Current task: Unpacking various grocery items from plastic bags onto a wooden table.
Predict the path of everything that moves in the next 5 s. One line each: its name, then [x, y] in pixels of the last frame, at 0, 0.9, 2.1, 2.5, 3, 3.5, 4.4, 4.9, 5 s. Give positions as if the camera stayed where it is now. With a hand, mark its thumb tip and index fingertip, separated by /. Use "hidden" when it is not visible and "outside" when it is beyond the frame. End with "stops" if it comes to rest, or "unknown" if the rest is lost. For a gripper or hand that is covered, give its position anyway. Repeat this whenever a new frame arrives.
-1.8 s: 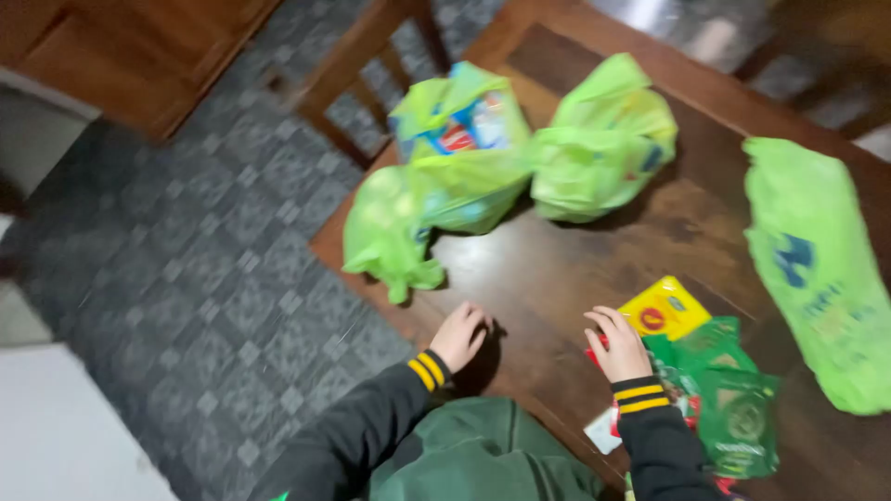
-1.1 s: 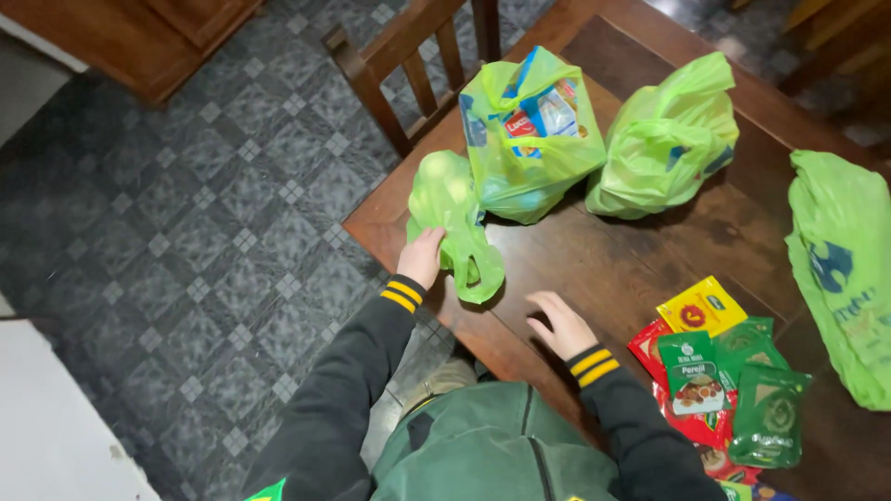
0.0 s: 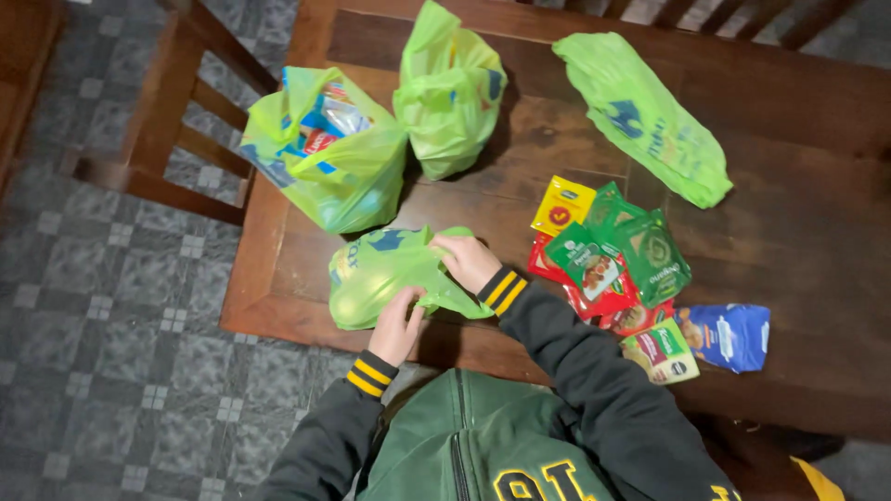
small green plastic bag: [397, 276] [449, 265] [435, 264] [412, 261] [442, 257] [430, 262] stops
left hand: [419, 307]/[418, 293] [410, 306]/[399, 255] [382, 286]/[378, 276] [432, 324]/[439, 292] [396, 263]/[400, 257] [399, 285]/[408, 257] [409, 317]/[409, 309] [410, 305]/[418, 285] [412, 299]/[419, 279]
right hand: [440, 256]/[432, 248] [474, 316]/[465, 309] [425, 303]/[425, 286] [446, 269]/[436, 260] [487, 253]/[484, 236] [465, 282]/[441, 251] [473, 276]/[456, 273] [439, 271]/[423, 264] [436, 269]/[424, 261]

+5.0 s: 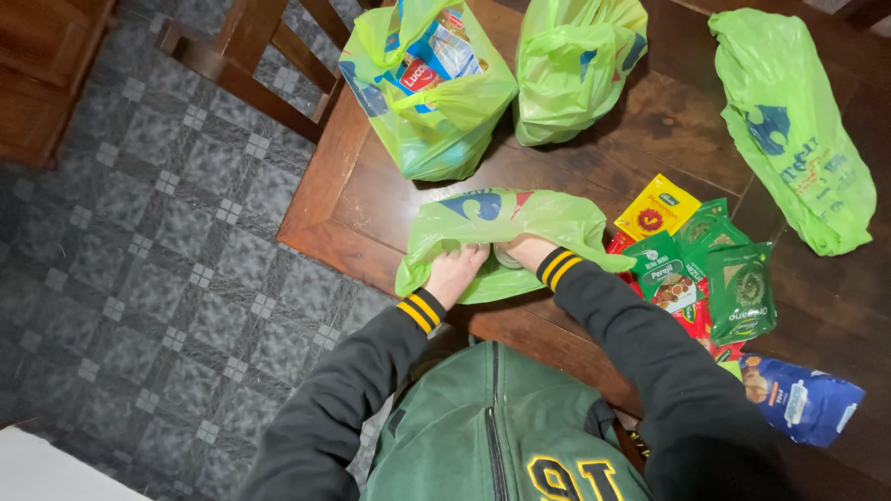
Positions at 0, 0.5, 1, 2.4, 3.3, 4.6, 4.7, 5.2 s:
small green plastic bag: [508, 234] [486, 237] [499, 241] [517, 241] [517, 241] [515, 244] [512, 243] [484, 234]
green-labelled tin can: [508, 253] [570, 256] [668, 156] [633, 170] stops
green-labelled tin can: [473, 252] [474, 248] [478, 255] [498, 265] [595, 282] [605, 211] stops
left hand: [471, 262]/[483, 244] [464, 237]/[478, 221] [467, 279]/[465, 251] [497, 291]/[483, 232] [581, 319]/[569, 228] [477, 244]/[478, 217] [476, 241]/[479, 210] [464, 223]/[481, 201]
right hand: [505, 238]/[493, 227] [578, 277]/[567, 221] [674, 141]/[690, 143] [528, 285]/[532, 234] [621, 268]/[574, 227] [585, 225]/[618, 191] [598, 220]/[627, 186] [521, 239]/[507, 220]

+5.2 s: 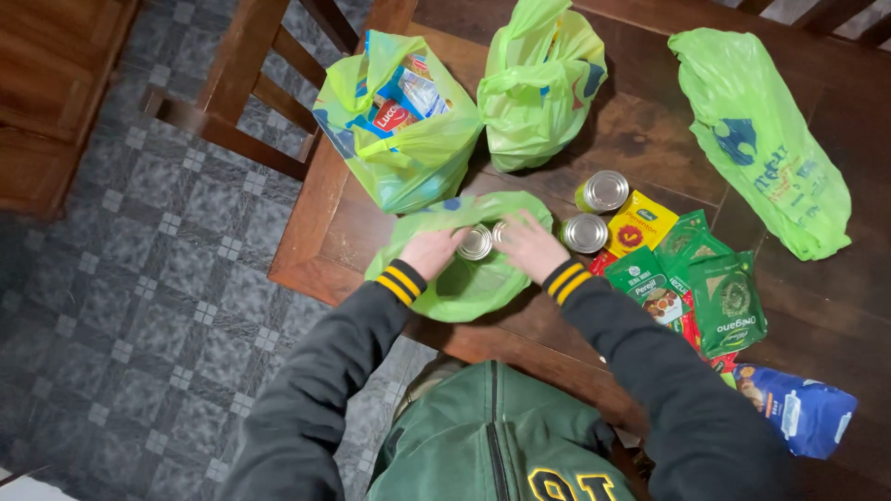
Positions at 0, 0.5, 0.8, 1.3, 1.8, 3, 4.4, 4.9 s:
small green plastic bag: [466, 262] [471, 262] [461, 289] [469, 285] [473, 276] [473, 276] [437, 274] [440, 271]
green-labelled tin can: [504, 235] [512, 242] [500, 278] [509, 265] [552, 205] [558, 199] stops
green-labelled tin can: [475, 242] [476, 246] [461, 281] [460, 283] [457, 282] [455, 284] [556, 240] [561, 266]
left hand: [450, 250]/[465, 228] [474, 269]/[473, 222] [451, 300]/[467, 258] [452, 305]/[466, 260] [450, 301]/[450, 262] [451, 304]/[451, 259] [417, 299]/[410, 261] [410, 283]/[410, 266]
right hand: [506, 262]/[491, 245] [518, 266]/[509, 221] [510, 296]/[490, 256] [516, 289]/[513, 240] [564, 219]/[574, 179] [520, 218]/[517, 193] [557, 267]/[569, 209] [561, 285]/[558, 246]

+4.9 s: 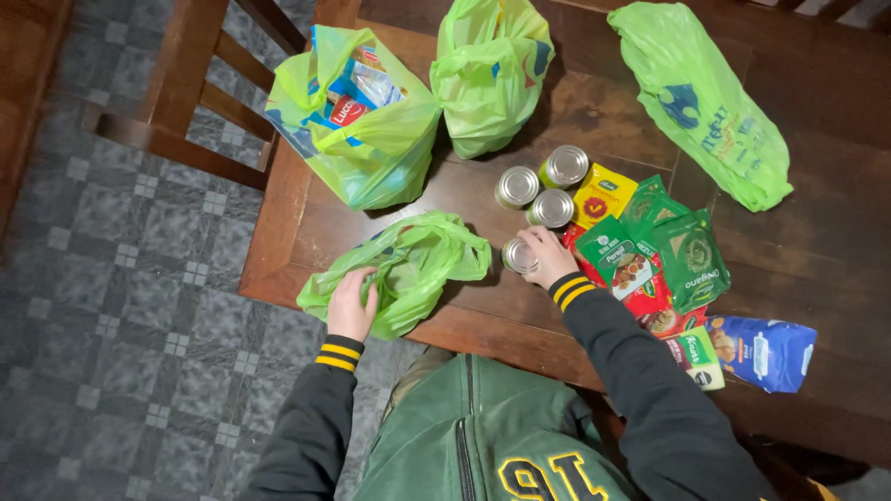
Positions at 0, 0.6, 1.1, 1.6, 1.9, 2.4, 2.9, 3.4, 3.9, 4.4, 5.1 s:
small green plastic bag: [401, 271] [393, 273] [417, 270] [467, 273] [485, 292] [459, 280] [536, 268] [579, 249] [556, 271] [558, 288] [584, 268]
left hand: [374, 287]/[372, 270] [314, 285]/[268, 278] [387, 254]/[390, 233] [397, 227]/[411, 207] [401, 229]/[409, 234] [355, 215]/[368, 211] [501, 317]/[479, 193] [488, 268]/[495, 255] [467, 259]/[469, 250] [534, 310]/[548, 250] [499, 273]/[491, 272]
right hand: [525, 273]/[518, 236] [480, 240]/[487, 214] [438, 262]/[434, 234] [553, 268]/[579, 227] [581, 212]/[565, 197] [546, 256]/[542, 231] [547, 257]/[546, 230] [673, 219]/[678, 204] [598, 273]/[594, 269] [560, 283]/[556, 273] [683, 276]/[677, 269]

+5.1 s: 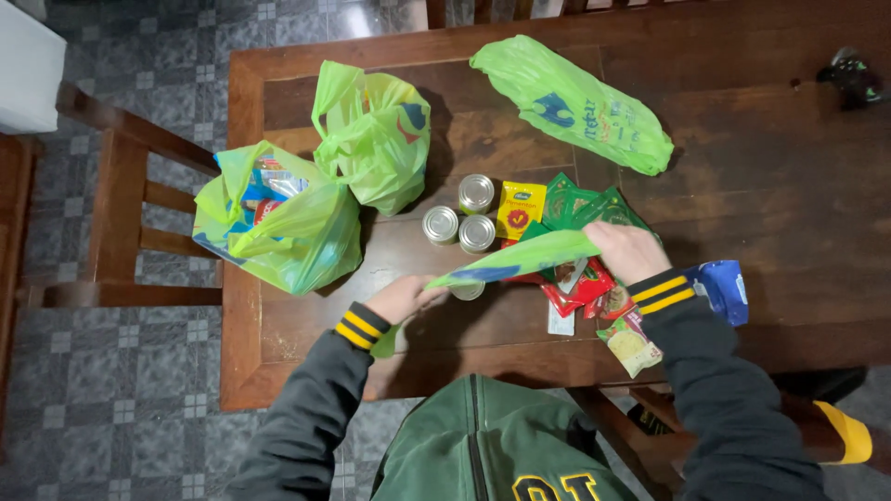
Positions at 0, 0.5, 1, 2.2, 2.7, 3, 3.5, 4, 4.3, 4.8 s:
small green plastic bag: [512, 262] [505, 223] [534, 49] [573, 98] stops
green plastic bag of pasta: [278, 218] [278, 218] [278, 218] [278, 218] [263, 194] [269, 198] [289, 206] [331, 258] [322, 293] [310, 313]
left hand: [445, 292]/[440, 294] [457, 245]/[463, 249] [427, 238]/[431, 233] [345, 246]/[329, 230] [317, 241]/[311, 238] [343, 263]/[332, 246] [279, 208]/[234, 183] [309, 287]/[287, 264] [316, 344]/[300, 341] [243, 368]/[256, 370]
right hand: [600, 240]/[592, 236] [528, 253]/[528, 192] [614, 61]/[621, 35] [471, 198]/[466, 184] [392, 267]/[384, 254] [352, 237]/[340, 241] [375, 242]/[374, 251] [414, 273]/[417, 283] [420, 295]/[424, 305] [412, 280]/[407, 272]

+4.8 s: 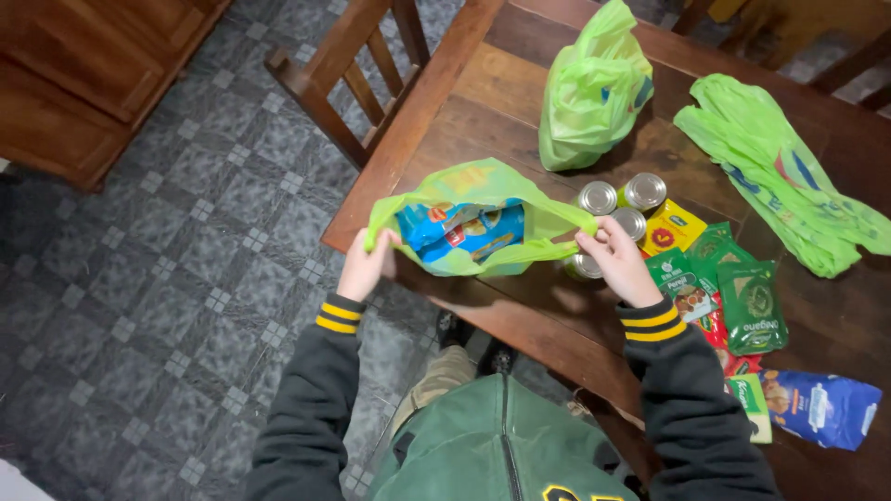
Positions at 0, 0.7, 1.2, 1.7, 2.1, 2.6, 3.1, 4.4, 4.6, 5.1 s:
green plastic bag of pasta: [471, 220] [474, 224] [457, 190] [454, 188] [456, 189] [459, 202] [438, 205] [438, 205] [438, 205] [446, 208]
blue Lucchetti pasta packet: [462, 230] [462, 230] [462, 230] [418, 184] [430, 183] [450, 172] [514, 221] [529, 287] [534, 296] [529, 267]
left hand: [387, 235]/[392, 243] [385, 177]/[397, 178] [358, 154]/[371, 159] [363, 170]/[374, 175] [346, 158]/[361, 153] [346, 161]/[353, 151] [433, 171]/[488, 188] [519, 283]/[519, 258] [507, 276]/[508, 249] [415, 209]/[431, 193]
right hand: [580, 239]/[577, 231] [520, 225]/[513, 222] [489, 194]/[496, 176] [422, 167]/[413, 153] [437, 165]/[433, 163] [493, 142]/[485, 129] [552, 170]/[544, 162] [545, 315]/[563, 291] [555, 319]/[570, 298] [473, 238]/[471, 214]

